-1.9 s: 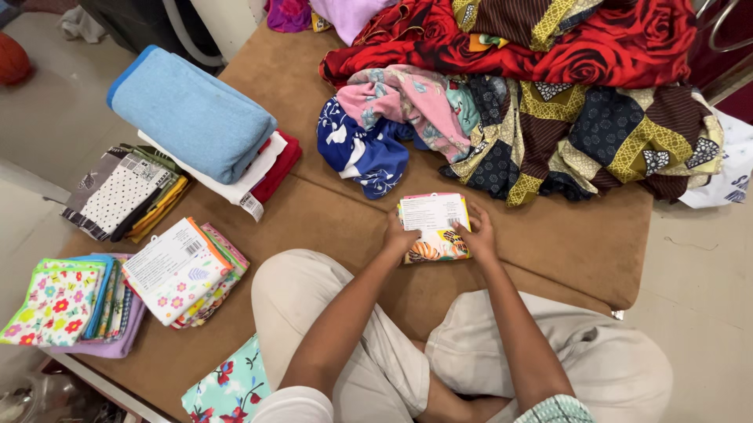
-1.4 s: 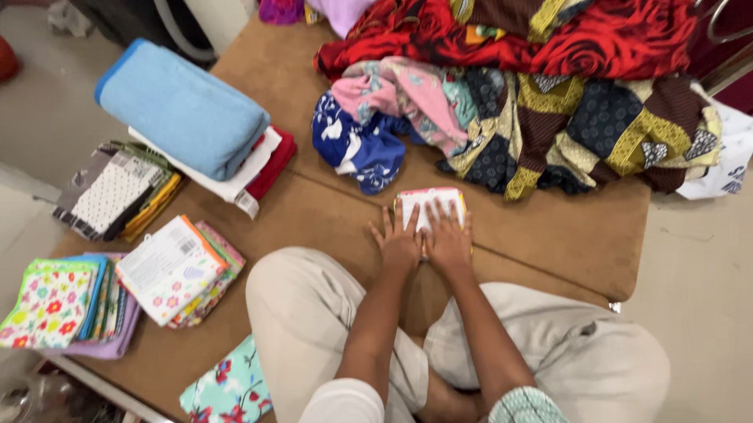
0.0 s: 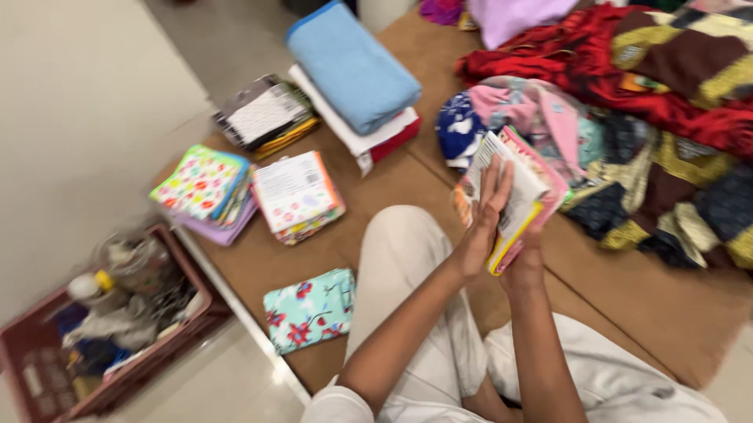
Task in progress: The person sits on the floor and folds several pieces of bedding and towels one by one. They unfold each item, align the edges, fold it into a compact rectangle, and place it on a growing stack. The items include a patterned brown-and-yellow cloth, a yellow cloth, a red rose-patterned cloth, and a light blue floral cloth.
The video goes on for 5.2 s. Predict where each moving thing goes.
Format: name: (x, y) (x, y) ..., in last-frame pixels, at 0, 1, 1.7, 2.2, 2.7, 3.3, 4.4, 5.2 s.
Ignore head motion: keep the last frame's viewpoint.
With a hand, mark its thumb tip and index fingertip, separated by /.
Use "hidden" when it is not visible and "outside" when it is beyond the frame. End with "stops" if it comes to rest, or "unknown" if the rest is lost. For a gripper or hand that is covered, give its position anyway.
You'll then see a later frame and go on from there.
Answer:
colorful cloth pack with white label: (511, 200) (282, 183) (277, 183) (284, 192) stops
brown-and-yellow patchwork cloth: (688, 53) (688, 53) (688, 53) (688, 53) (688, 53) (688, 53) (551, 252) (531, 274)
yellow-orange cloth with flower print: (641, 83) (641, 83) (641, 83) (641, 83) (641, 83) (641, 83) (578, 175) (566, 183)
left hand: (498, 206)/(505, 169) (249, 192)/(223, 185) (273, 191)/(249, 175) (437, 173)/(427, 140) (545, 213)/(547, 186) (535, 228)/(539, 196) (515, 242)/(507, 222) (487, 206)/(481, 188)
right hand: (541, 224)/(517, 190) (298, 165)/(303, 136) (280, 192)/(277, 165) (448, 172)/(462, 141) (547, 225)/(556, 202) (646, 116)/(667, 99) (488, 334)/(497, 333) (535, 330)/(538, 326)

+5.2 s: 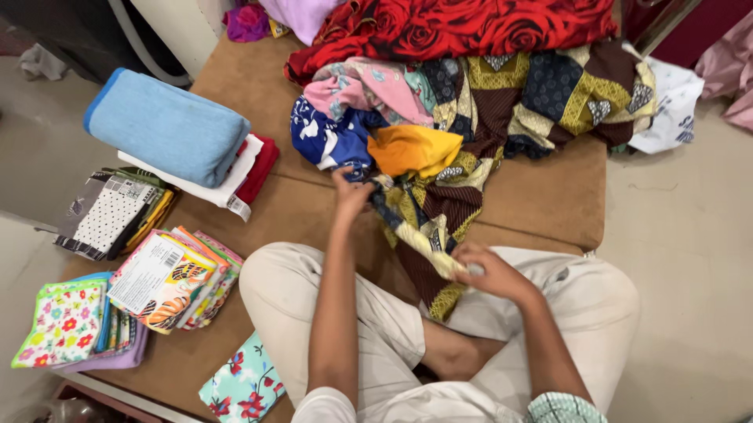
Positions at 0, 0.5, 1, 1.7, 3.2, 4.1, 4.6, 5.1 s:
brown-and-yellow patchwork cloth: (433, 229) (456, 195) (427, 136) (435, 234) (442, 177) (455, 178) (428, 207) (444, 217)
left hand: (372, 185)/(359, 171) (360, 158)/(368, 149) (310, 197)/(302, 183) (354, 188)/(354, 179) (340, 179)/(324, 153) (336, 187)/(337, 184) (333, 187)/(339, 170) (350, 229)/(353, 217)
right hand: (453, 279)/(455, 274) (560, 146)/(553, 134) (681, 227)/(681, 218) (532, 193)/(532, 188) (533, 193)/(556, 170) (549, 190)/(571, 165) (523, 216)/(522, 193) (518, 239)/(529, 213)

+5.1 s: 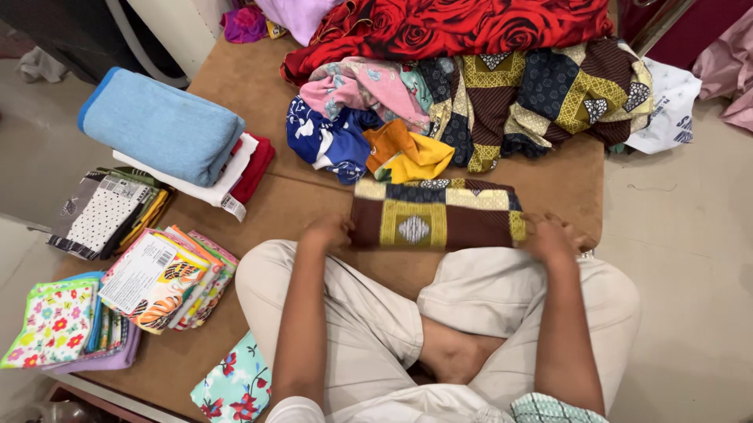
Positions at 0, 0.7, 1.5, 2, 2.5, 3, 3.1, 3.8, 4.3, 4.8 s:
brown-and-yellow patchwork cloth: (437, 216) (440, 216) (400, 219) (391, 207) (392, 202) (391, 211) (388, 211) (320, 222) (147, 314) (46, 224)
left hand: (345, 232)/(349, 221) (393, 215)/(380, 196) (369, 194)/(374, 194) (372, 218)/(359, 200) (367, 206)/(354, 190) (384, 214)/(365, 194) (377, 216)/(357, 193) (301, 232)/(287, 212) (141, 339)/(96, 334) (48, 248)/(31, 247)
right hand: (514, 239)/(524, 213) (467, 202)/(484, 182) (407, 196)/(418, 178) (409, 224)/(405, 213) (395, 230)/(389, 213) (414, 220)/(413, 202) (419, 218)/(425, 201) (377, 210)/(360, 207) (237, 237)/(222, 232) (123, 176)/(132, 168)

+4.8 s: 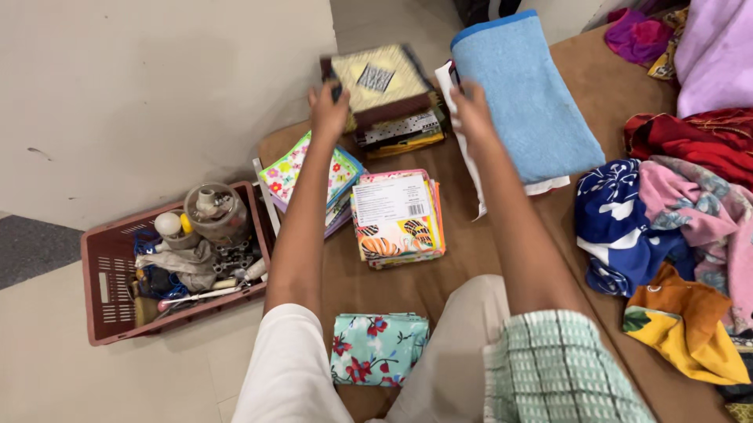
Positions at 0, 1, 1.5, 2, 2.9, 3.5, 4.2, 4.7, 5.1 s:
brown-and-yellow patchwork cloth: (379, 85) (378, 92) (386, 74) (383, 89) (415, 107) stops
yellow-orange cloth with flower print: (686, 325) (686, 325) (686, 325) (686, 325) (686, 325) (679, 289) (671, 382) (662, 376) (671, 380)
left hand: (348, 94)/(338, 82) (425, 98)/(391, 83) (415, 75)/(418, 44) (427, 94)/(414, 80) (559, 286)/(577, 253) (604, 312)/(619, 292) (650, 406)/(663, 407) outside (675, 398)/(686, 394)
right hand: (453, 91)/(459, 87) (455, 177)/(450, 171) (440, 180)/(435, 172) (442, 179)/(439, 172) (571, 294)/(600, 264) (669, 293)/(683, 281) (724, 415)/(740, 405) (628, 377)/(670, 352) (673, 403)/(679, 386)

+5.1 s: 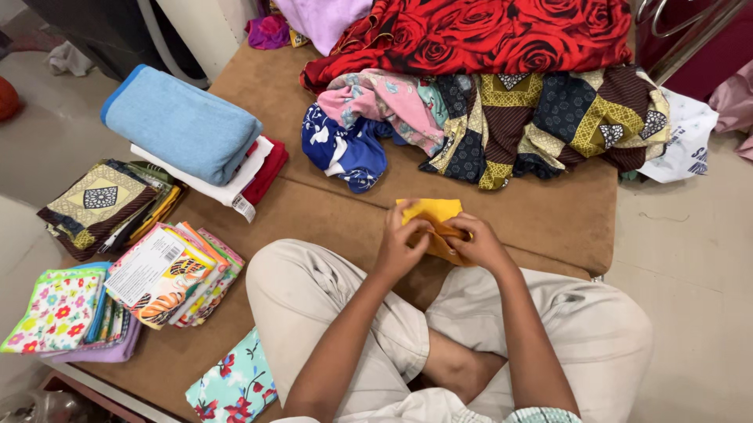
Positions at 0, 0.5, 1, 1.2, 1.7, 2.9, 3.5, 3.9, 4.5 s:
yellow-orange cloth with flower print: (434, 228) (454, 229) (476, 162) (507, 105) (455, 247) (451, 227) (451, 234) (462, 194) (461, 231)
left hand: (427, 238)/(426, 230) (417, 225)/(418, 217) (444, 110)/(443, 102) (444, 97)/(442, 88) (417, 292)/(424, 284) (441, 239)/(440, 215) (427, 230)/(409, 216) (411, 205)/(409, 198) (440, 238)/(443, 221)
right hand: (451, 240)/(447, 227) (495, 252)/(493, 237) (559, 125)/(554, 112) (585, 112)/(579, 92) (521, 307)/(509, 296) (453, 226)/(456, 210) (473, 229)/(490, 212) (494, 221)/(492, 206) (435, 231)/(441, 208)

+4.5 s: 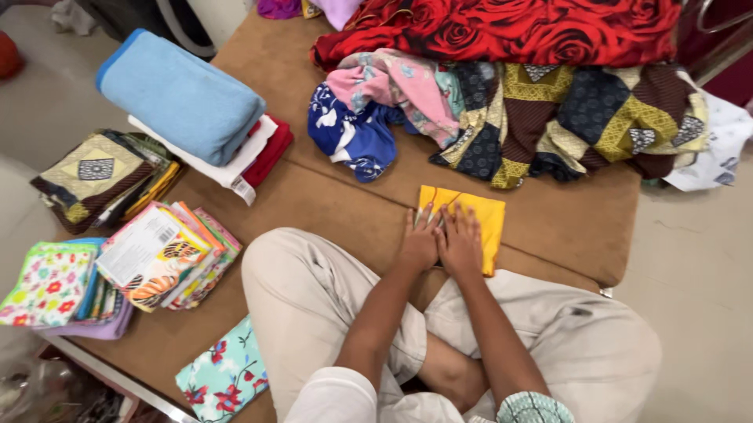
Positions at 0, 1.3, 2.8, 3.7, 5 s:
yellow-orange cloth with flower print: (461, 229) (384, 167) (102, 185) stops
red rose-patterned cloth: (508, 31) (508, 31) (508, 31) (508, 31) (489, 77)
left hand: (438, 235)/(443, 218) (327, 184)/(328, 173) (260, 220)/(243, 200) (468, 195)/(472, 167) (405, 115)/(411, 110)
right hand: (434, 229)/(442, 205) (422, 172)/(433, 136) (269, 213)/(253, 187) (501, 147)/(503, 127) (455, 253)/(455, 246)

